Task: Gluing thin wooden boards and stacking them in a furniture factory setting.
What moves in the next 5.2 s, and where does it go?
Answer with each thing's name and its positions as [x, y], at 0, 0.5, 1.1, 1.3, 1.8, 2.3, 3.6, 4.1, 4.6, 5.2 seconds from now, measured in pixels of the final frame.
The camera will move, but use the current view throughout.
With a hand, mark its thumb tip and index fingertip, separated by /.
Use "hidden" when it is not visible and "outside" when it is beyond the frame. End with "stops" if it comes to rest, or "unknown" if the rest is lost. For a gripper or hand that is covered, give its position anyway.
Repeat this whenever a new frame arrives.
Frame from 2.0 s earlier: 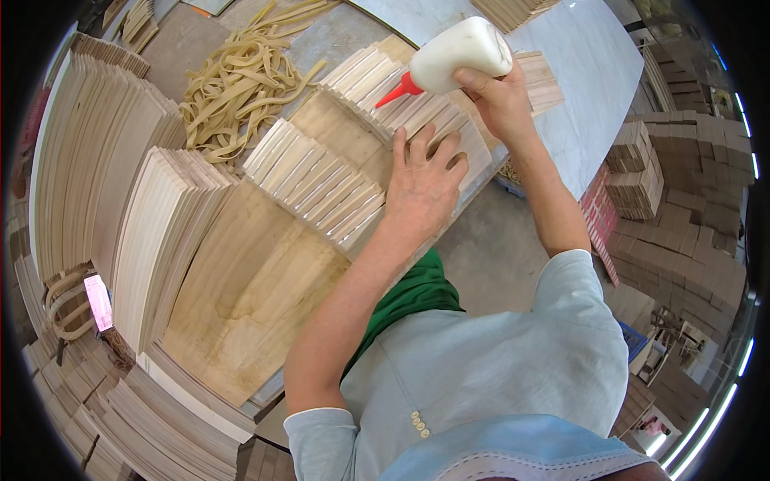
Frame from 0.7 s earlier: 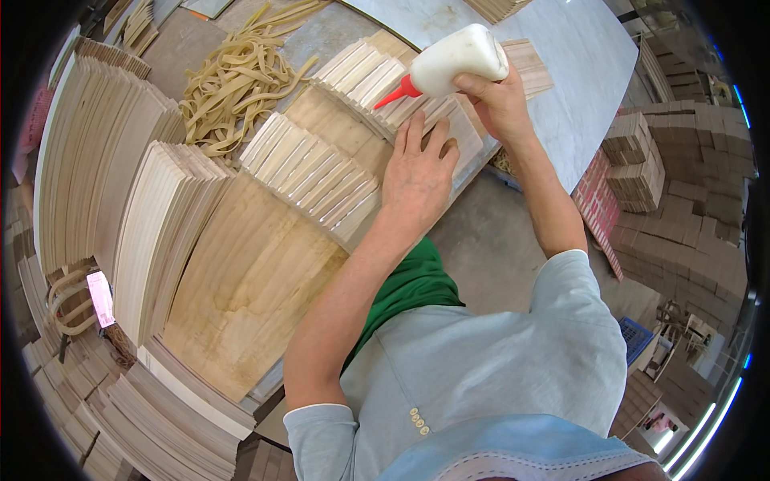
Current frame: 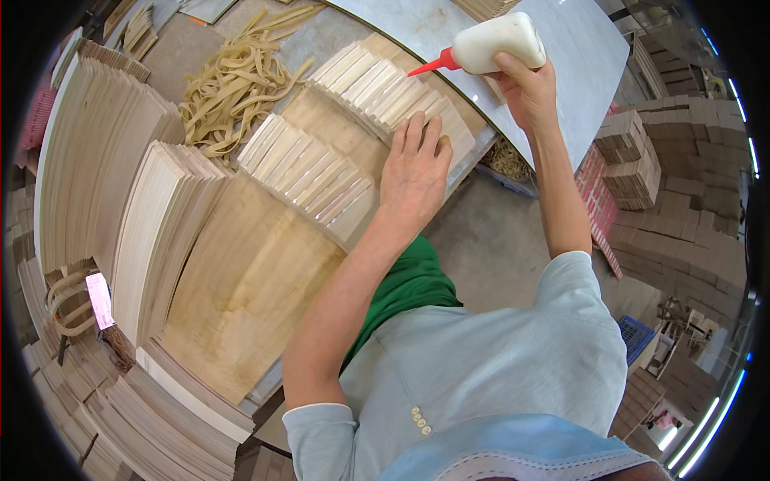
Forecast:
white glue bottle with red nozzle: [491, 46] [453, 72] [484, 54] [498, 51] [467, 79] [492, 68] [495, 82] [527, 75] [493, 98] [514, 88]
right hand: [495, 57]/[500, 26] [458, 84]/[460, 49] [487, 64]/[494, 34] [500, 60]/[511, 33] [472, 90]/[473, 55] [493, 80]/[502, 47] [496, 97]/[507, 56] [533, 87]/[535, 56] [499, 113]/[502, 72] [518, 101]/[526, 65]

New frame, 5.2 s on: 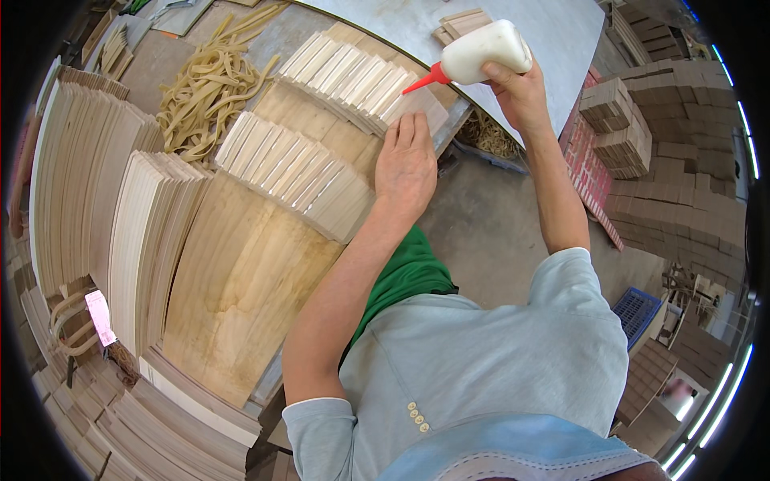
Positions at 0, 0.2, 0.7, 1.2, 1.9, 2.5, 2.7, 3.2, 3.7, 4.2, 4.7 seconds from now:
white glue bottle with red nozzle: [480, 54] [490, 49] [549, 49] [337, 87] [214, 280] [243, 291] [254, 287] [225, 192] [276, 27] [269, 38] [279, 24]
left hand: [423, 149]/[419, 119] [424, 148]/[420, 118] [428, 159]/[432, 129] [336, 288]/[319, 261] [238, 281]/[199, 262] [273, 291]/[240, 277] [279, 288]/[247, 271] [255, 310]/[241, 303] [262, 315]/[247, 313] [271, 320]/[257, 316] [262, 304]/[248, 300]
right hand: [485, 66]/[491, 31] [493, 60]/[500, 27] [574, 52]/[553, 32] [361, 43]/[336, 48] [242, 270]/[243, 276] [268, 321]/[233, 276] [277, 323]/[245, 270] [230, 216]/[218, 148] [270, 31]/[280, 3] [274, 48]/[276, 23] [279, 26]/[286, 1]

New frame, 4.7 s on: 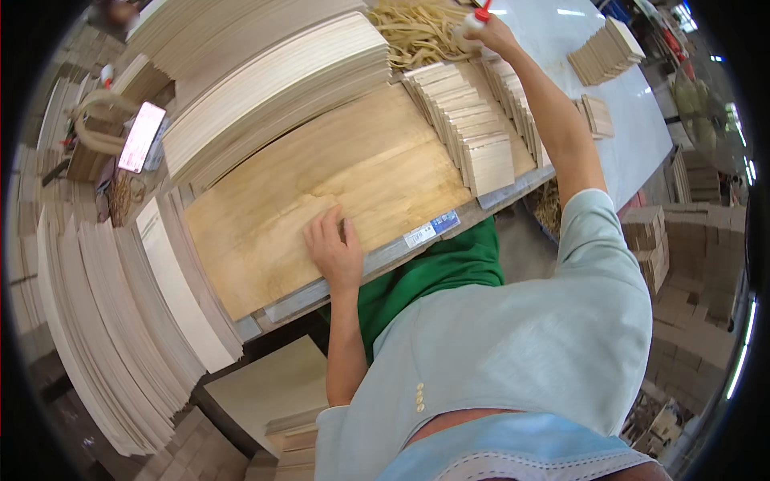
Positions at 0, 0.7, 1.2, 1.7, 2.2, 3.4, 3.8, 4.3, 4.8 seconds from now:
white glue bottle with red nozzle: [472, 30] [393, 97] stops
bunch of long thin wooden boards: hidden hidden hidden hidden hidden hidden [255, 87] [241, 87] [247, 159]
left hand: [346, 221]/[337, 209] [351, 225]/[341, 213] [307, 221]/[291, 212] [183, 154]/[162, 163] [177, 183]/[180, 177] [199, 192]/[184, 177] [172, 157]/[159, 157] [174, 157]/[158, 158] [183, 237]/[166, 232]
right hand: [467, 31]/[478, 18] [390, 110]/[396, 88] [410, 98]/[405, 74] [343, 26]/[346, 28] outside/[367, 8] [385, 49]/[374, 51] [357, 38]/[369, 34] [340, 40]/[356, 35] [351, 92]/[363, 65]

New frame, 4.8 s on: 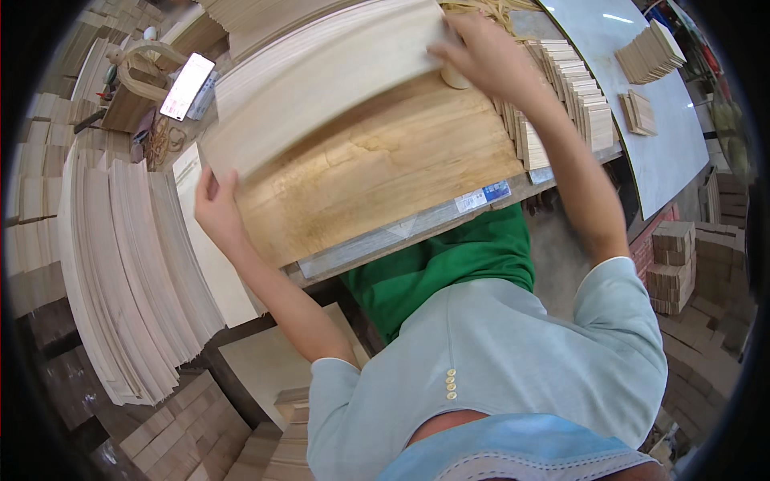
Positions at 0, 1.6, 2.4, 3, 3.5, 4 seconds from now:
white glue bottle with red nozzle: [455, 76] [455, 76] [466, 57] [406, 145] [426, 134] [421, 94]
bunch of long thin wooden boards: [319, 90] [371, 157] [359, 171] stops
left hand: [231, 167]/[212, 163] [322, 235]/[274, 193] [382, 156]/[349, 112] [436, 148]/[410, 121] [435, 139]/[400, 114] [378, 219]/[341, 159]
right hand: [431, 45]/[443, 25] [471, 166]/[471, 112] [456, 65]/[472, 42] [422, 168]/[405, 124] [456, 134]/[442, 112] [451, 86]/[429, 71]

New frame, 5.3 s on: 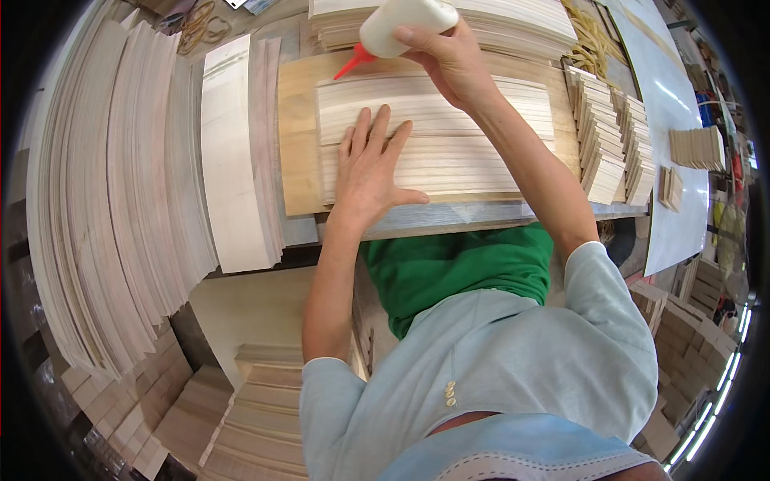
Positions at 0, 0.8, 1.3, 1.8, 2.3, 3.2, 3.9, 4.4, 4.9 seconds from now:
white glue bottle with red nozzle: [399, 24] [371, 36] [397, 31] [482, 41] [576, 72] [570, 87] [379, 88] [395, 91] [533, 108]
right hand: [404, 27]/[403, 2] [364, 43]/[379, 10] [390, 42]/[404, 7] [476, 52]/[490, 19] [569, 80]/[583, 55] [580, 94]/[570, 71] [366, 105]/[377, 63] [383, 111]/[393, 63] [527, 123]/[537, 81]

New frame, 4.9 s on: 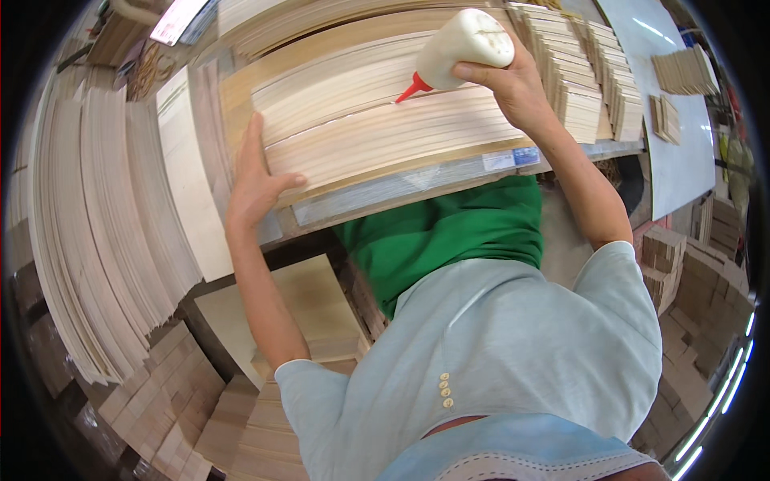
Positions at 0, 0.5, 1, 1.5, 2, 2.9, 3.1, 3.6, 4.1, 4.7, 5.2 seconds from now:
white glue bottle with red nozzle: [460, 52] [563, 60] [602, 70] [566, 40] [555, 33] [575, 63] [581, 76] [591, 113] [597, 121] [270, 71] [237, 135]
left hand: [297, 179]/[258, 115] [289, 183]/[257, 116] [345, 170]/[332, 89] unknown
right hand: [457, 70]/[461, 23] [565, 70]/[574, 38] [618, 73]/[611, 55] [575, 34]/[580, 28] [562, 25]/[574, 21] [581, 59]/[591, 50] [586, 72]/[592, 61] [593, 114]/[599, 100] [611, 128]/[606, 111] [272, 66]/[259, 46] [235, 150]/[213, 111]

